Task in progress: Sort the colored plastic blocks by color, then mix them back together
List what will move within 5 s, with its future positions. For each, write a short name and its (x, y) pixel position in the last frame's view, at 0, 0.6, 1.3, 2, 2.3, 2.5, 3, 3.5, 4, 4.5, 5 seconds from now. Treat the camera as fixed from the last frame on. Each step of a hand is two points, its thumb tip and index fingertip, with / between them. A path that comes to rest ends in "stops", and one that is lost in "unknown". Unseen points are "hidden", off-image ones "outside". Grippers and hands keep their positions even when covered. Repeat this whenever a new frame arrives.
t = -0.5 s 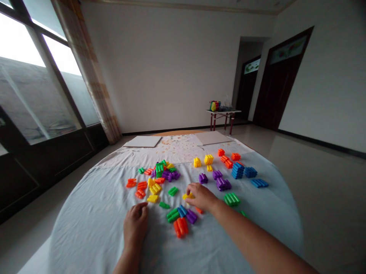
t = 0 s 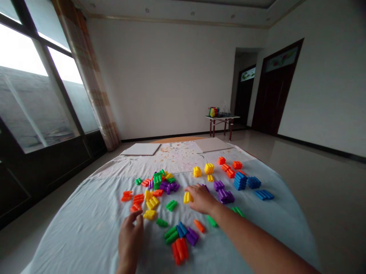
yellow block: (187, 197) (196, 170) stops
yellow block: (150, 215) (150, 215) (150, 215) (164, 233) (162, 242) (163, 238) stops
yellow block: (152, 202) (152, 202) (152, 202) (160, 221) (166, 228) (171, 228) stops
green block: (172, 205) (172, 205) (172, 205) (172, 205) (172, 205) (172, 205) (172, 205) (172, 205) (172, 205) (177, 211) (186, 207)
narrow green peg block: (162, 223) (162, 223) (162, 223) (169, 229) (173, 233) (175, 233) (179, 233) stops
left hand: (141, 215)/(143, 213) (143, 218)/(147, 217) (143, 218)/(146, 214) (138, 219)/(140, 214) (138, 219)/(140, 213) (138, 219)/(141, 213) (147, 217)/(148, 214) (161, 227)/(163, 225) (159, 224)/(159, 220) (144, 227)/(146, 223) (145, 226)/(146, 224)
right hand: (192, 201)/(185, 192) (200, 170)/(193, 165) (169, 211)/(162, 204) (160, 248)/(153, 227) (169, 246)/(164, 228) (173, 261)/(168, 235) (184, 255)/(177, 243) (186, 246)/(179, 240) (185, 236)/(176, 225) (184, 218)/(175, 215) (189, 216)/(185, 203)

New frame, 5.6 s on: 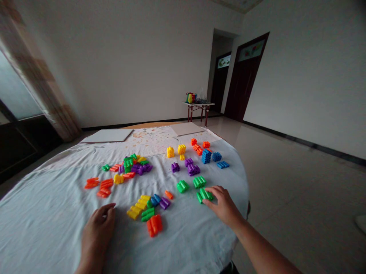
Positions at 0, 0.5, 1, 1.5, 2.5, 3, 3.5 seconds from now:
orange-red block: (154, 225) (154, 225) (149, 229) (147, 232) (185, 149) (196, 144) (193, 144)
right hand: (205, 200)/(204, 192) (188, 206)/(185, 196) (150, 237)/(146, 225) (153, 237)/(150, 228) (188, 152)/(188, 151) (197, 143)/(199, 142) (193, 141)/(193, 142)

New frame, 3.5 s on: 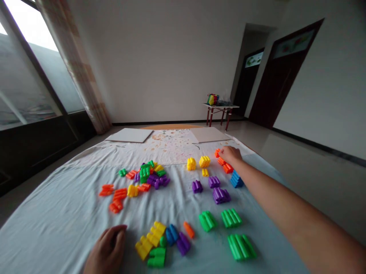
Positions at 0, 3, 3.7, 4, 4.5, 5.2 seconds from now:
yellow block: (156, 233) (203, 159) (206, 159) stops
blue block: (172, 234) (172, 234) (172, 234) (162, 227) (160, 231) (149, 215)
purple block: (183, 244) (183, 244) (185, 245) (173, 229) (169, 232) (172, 227)
right hand: (221, 154)/(221, 155) (208, 157)/(200, 152) (186, 260)/(177, 235) (170, 245)/(165, 227) (167, 236)/(159, 225) (167, 232)/(161, 217)

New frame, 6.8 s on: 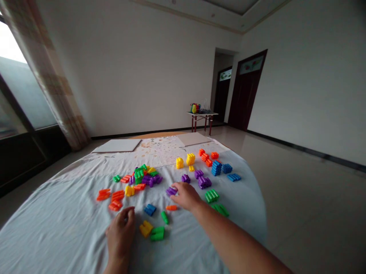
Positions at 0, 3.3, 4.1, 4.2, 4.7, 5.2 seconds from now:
blue block: (150, 209) (231, 175) stops
purple block: (172, 191) (205, 180) stops
green block: (157, 234) (157, 234) (158, 232) (162, 232) (201, 199) (225, 206)
left hand: (132, 211)/(134, 210) (130, 216)/(130, 216) (126, 217)/(128, 215) (124, 219)/(122, 216) stops
right hand: (174, 197)/(172, 189) (233, 173)/(230, 169) (162, 240)/(158, 229) (162, 244)/(160, 230) (201, 208)/(200, 197) (226, 212)/(224, 204)

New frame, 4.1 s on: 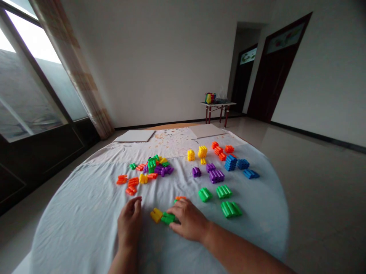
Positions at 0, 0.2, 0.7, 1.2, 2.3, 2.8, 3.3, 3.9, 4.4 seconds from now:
yellow block: (156, 215) (156, 215) (156, 215) (156, 215) (156, 215) (156, 215) (156, 215) (161, 196) (160, 200)
green block: (168, 218) (170, 219) (209, 195) (237, 204) stops
right hand: (171, 226)/(167, 216) (170, 230)/(169, 216) (211, 203)/(210, 191) (238, 209)/(237, 201) (240, 210)/(237, 201) (223, 205)/(219, 197) (157, 228)/(160, 206) (159, 204)/(161, 192) (161, 204)/(156, 195)

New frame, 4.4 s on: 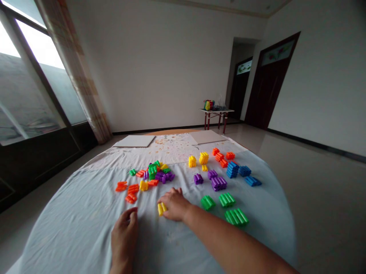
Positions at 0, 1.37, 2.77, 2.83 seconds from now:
yellow block: (162, 209) hidden (208, 169) (208, 169)
green ridged block: (153, 169) (153, 169) (152, 178) (153, 182)

